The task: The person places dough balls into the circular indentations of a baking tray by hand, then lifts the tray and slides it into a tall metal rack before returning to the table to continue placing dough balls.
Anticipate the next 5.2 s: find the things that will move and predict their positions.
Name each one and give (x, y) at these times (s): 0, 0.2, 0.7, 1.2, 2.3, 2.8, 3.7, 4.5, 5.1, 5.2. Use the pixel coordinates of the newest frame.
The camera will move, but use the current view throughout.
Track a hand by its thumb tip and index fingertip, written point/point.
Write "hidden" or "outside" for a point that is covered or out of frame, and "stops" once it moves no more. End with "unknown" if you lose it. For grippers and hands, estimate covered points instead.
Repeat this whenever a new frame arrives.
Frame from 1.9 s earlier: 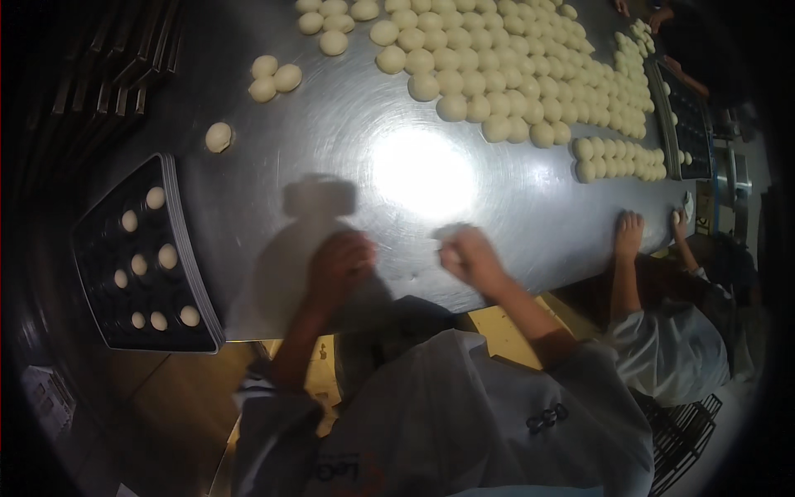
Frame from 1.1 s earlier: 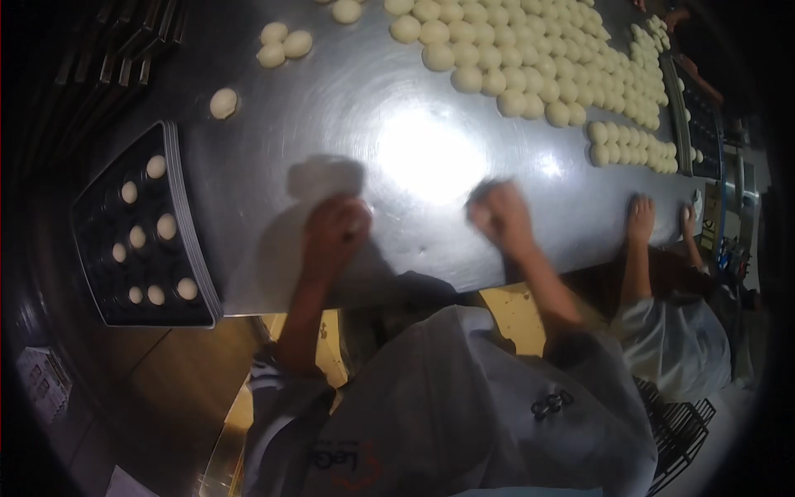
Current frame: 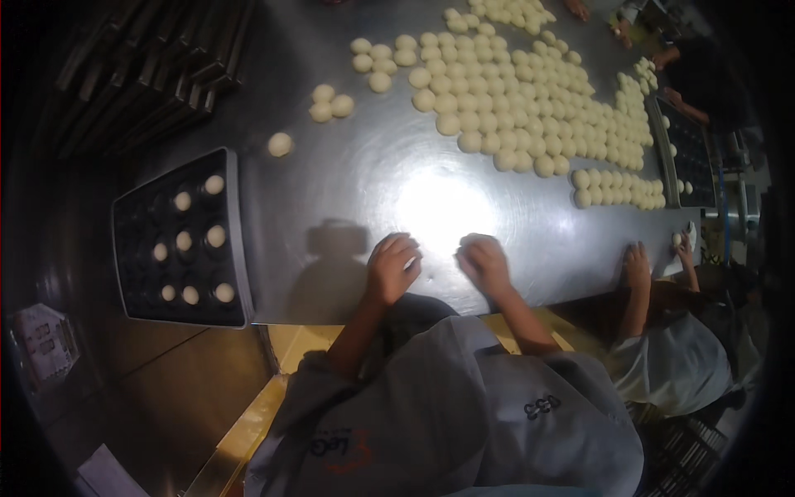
pale dough ball: (405, 261) (385, 230) (389, 236) (233, 318) (150, 290) stops
pale dough ball: (468, 258) (467, 216) (473, 227) (447, 215) (155, 214) stops
pale dough ball: hidden hidden hidden hidden hidden hidden hidden (371, 244) (346, 252) (354, 203)
pale dough ball: hidden hidden hidden hidden hidden hidden hidden (411, 250) (466, 242) (450, 194)
left hand: (413, 253)/(412, 248) (397, 234)/(395, 228) (392, 243)/(397, 230) (249, 323)/(236, 303) (159, 289)/(146, 286) (153, 293)/(135, 286) (283, 337)/(281, 322) (382, 239)/(380, 232) (363, 243)/(359, 232) (374, 215)/(369, 207)
right hand: (458, 253)/(462, 248) (461, 216)/(464, 212) (474, 239)/(476, 214) (442, 223)/(445, 203) (244, 241)/(231, 225) (384, 281)/(383, 276) (343, 111)/(349, 93) (405, 261)/(404, 245) (452, 244)/(455, 236) (439, 200)/(443, 188)

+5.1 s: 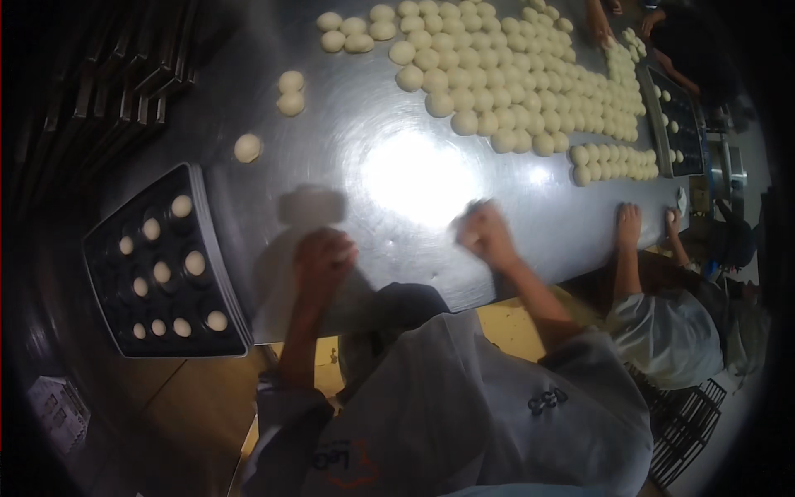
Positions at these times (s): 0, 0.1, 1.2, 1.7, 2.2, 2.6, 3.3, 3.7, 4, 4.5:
pale dough ball: (339, 255) (340, 201) (338, 220) (362, 219) (380, 239) (378, 235) (359, 240) (355, 233) (269, 290) (115, 297)
pale dough ball: (468, 232) (448, 182) (458, 203) (413, 189) (406, 232) (405, 233) (427, 222) (420, 221) (447, 194) (210, 267)
left hand: (356, 243)/(350, 232) (365, 210)/(357, 203) (365, 221)/(364, 216) (370, 218)/(369, 215) (385, 229)/(382, 225) (381, 231)/(376, 226) (374, 242)/(350, 208) (359, 231)/(348, 207) (287, 282)/(261, 262) (129, 287)/(113, 286)
right hand: (453, 235)/(456, 228) (436, 189)/(440, 176) (442, 200)/(445, 189) (409, 198)/(413, 190) (404, 233)/(409, 222) (398, 230)/(402, 222) (418, 239)/(427, 200) (421, 224)/(419, 200) (445, 200)/(441, 182) (227, 264)/(220, 241)

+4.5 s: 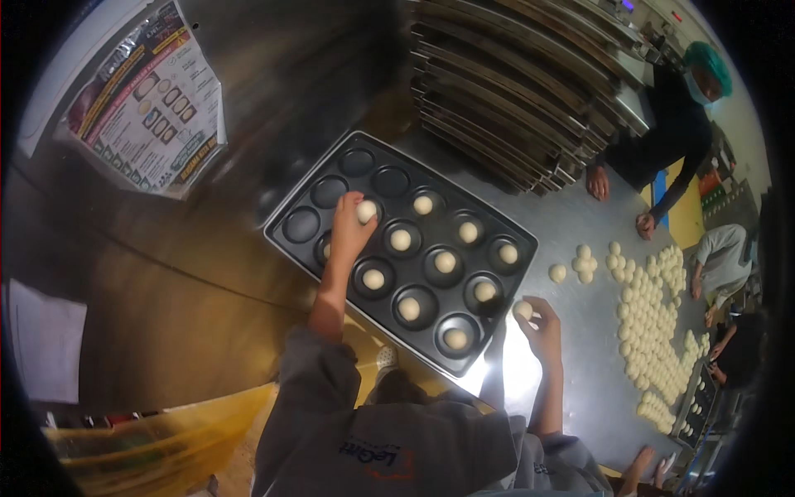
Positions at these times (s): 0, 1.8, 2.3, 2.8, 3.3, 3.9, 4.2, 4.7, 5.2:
pale dough ball: (523, 311) (386, 177) stops
pale dough ball: hidden hidden (590, 387) (536, 372) (544, 365) (552, 357) (536, 354) (550, 369) (530, 364)
pale dough ball: hidden hidden (593, 385) (596, 406) (554, 402) (590, 383) (588, 398) (577, 387) (574, 410)
left hand: (374, 221)/(363, 200) (585, 400)/(599, 393) (581, 372)/(579, 372) (537, 376)/(533, 367) (516, 378)/(520, 371) (548, 363)/(551, 358) (535, 360)/(538, 355) (545, 372)/(548, 367) (528, 367)/(532, 362)
right hand: (518, 318)/(526, 302) (615, 333)/(618, 330) (590, 387)/(598, 365) (596, 403)/(599, 396) (548, 399)/(552, 398) (578, 387)/(581, 387) (580, 395)/(583, 396) (572, 390)/(577, 390) (574, 400)/(574, 400)

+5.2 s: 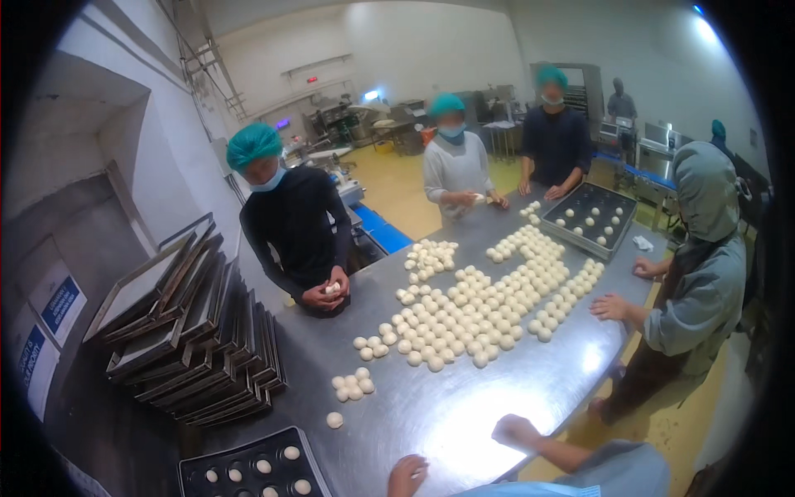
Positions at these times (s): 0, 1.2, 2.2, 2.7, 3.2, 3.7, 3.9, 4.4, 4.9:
pale dough ball: (416, 472) (421, 450) outside outside stops
pale dough ball: (503, 434) (503, 423) (227, 476) outside stops
pale dough ball: hidden hidden hidden hidden hidden hidden (441, 365) (431, 420) (429, 440)
left hand: (428, 470)/(426, 465) (437, 452)/(431, 439) outside outside outside outside outside outside outside
right hand: (490, 434)/(493, 431) (505, 429)/(501, 412) (234, 483)/(224, 473) outside (431, 430)/(433, 415) (428, 373)/(431, 360) (440, 370)/(444, 361) (432, 428)/(435, 419) (432, 443)/(429, 434)

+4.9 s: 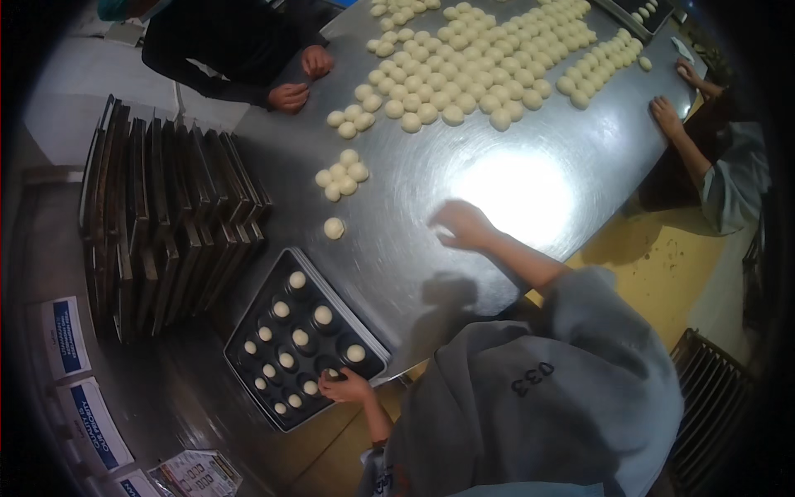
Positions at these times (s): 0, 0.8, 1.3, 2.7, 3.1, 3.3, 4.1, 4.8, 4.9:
pale dough ball: (445, 229) (437, 210) (484, 206) (458, 149) (247, 369) (232, 366) (233, 382) stops
left hand: (342, 372)/(324, 375) (342, 375)/(328, 373) (343, 378)/(331, 374) (353, 362)/(338, 361) (333, 407)/(314, 408) (323, 437)/(308, 441) (285, 429)/(273, 427) (288, 441)/(275, 437) (290, 441)/(277, 436)
right hand: (448, 231)/(443, 221) (439, 211)/(444, 204) (480, 200)/(483, 195) (467, 143)/(469, 131) (263, 345)/(252, 337) (242, 352)/(232, 346) (347, 391)/(340, 382) (334, 402)/(334, 396) (330, 406)/(330, 399)

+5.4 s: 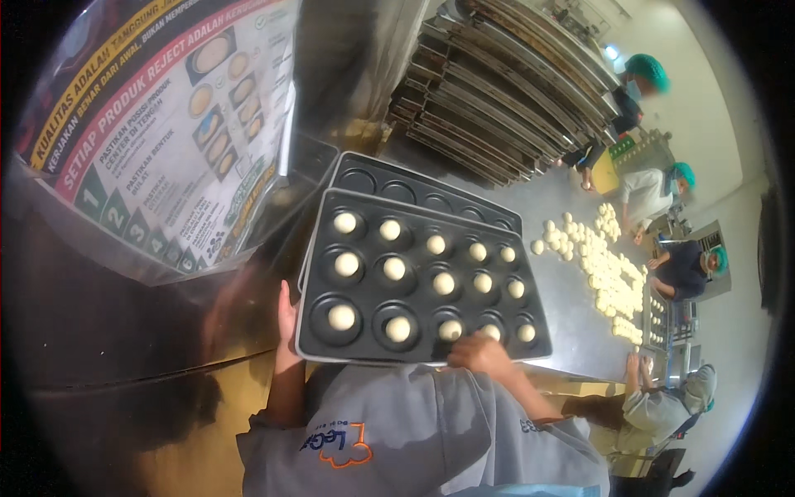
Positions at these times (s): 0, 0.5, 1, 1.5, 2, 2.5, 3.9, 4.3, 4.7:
dark indented baking tray: (435, 281) (432, 292) (422, 305) (485, 356) (523, 457) outside hidden hidden hidden
pale dough ball: (397, 328) (388, 339) (374, 353) (439, 364) (518, 440) (534, 472) outside hidden hidden
pale dough ball: (436, 244) (432, 250) (426, 257) (517, 318) (553, 453) outside hidden hidden hidden
pale dough ball: (394, 268) (388, 278) (375, 288) (468, 309) (549, 424) (548, 478) hidden hidden hidden
pale dough ball: (390, 229) (386, 235) (376, 240) (501, 267) (578, 418) (564, 485) hidden hidden hidden
pale dough ball: (342, 317) (335, 329) (321, 340) (414, 318) (539, 406) (558, 447) outside outside hidden
pale dough ball: (347, 263) (341, 274) (327, 284) (449, 272) (567, 399) (572, 457) hidden hidden hidden
pale dough ball: (345, 222) (343, 228) (336, 231) (501, 239) (602, 404) (593, 471) hidden hidden hidden
pale dough ball: (491, 333) (480, 343) (470, 359) (480, 428) (477, 496) outside outside hidden hidden
left hand: (287, 284)/(324, 279) (306, 305)/(321, 304) (308, 311)/(306, 305) (427, 278)/(418, 268) (562, 385)/(557, 379) (576, 444)/(573, 441) outside unknown
right hand: (456, 364)/(456, 360) (535, 315)/(543, 316) (532, 321)/(528, 332) (533, 446)/(528, 446) outside outside unknown

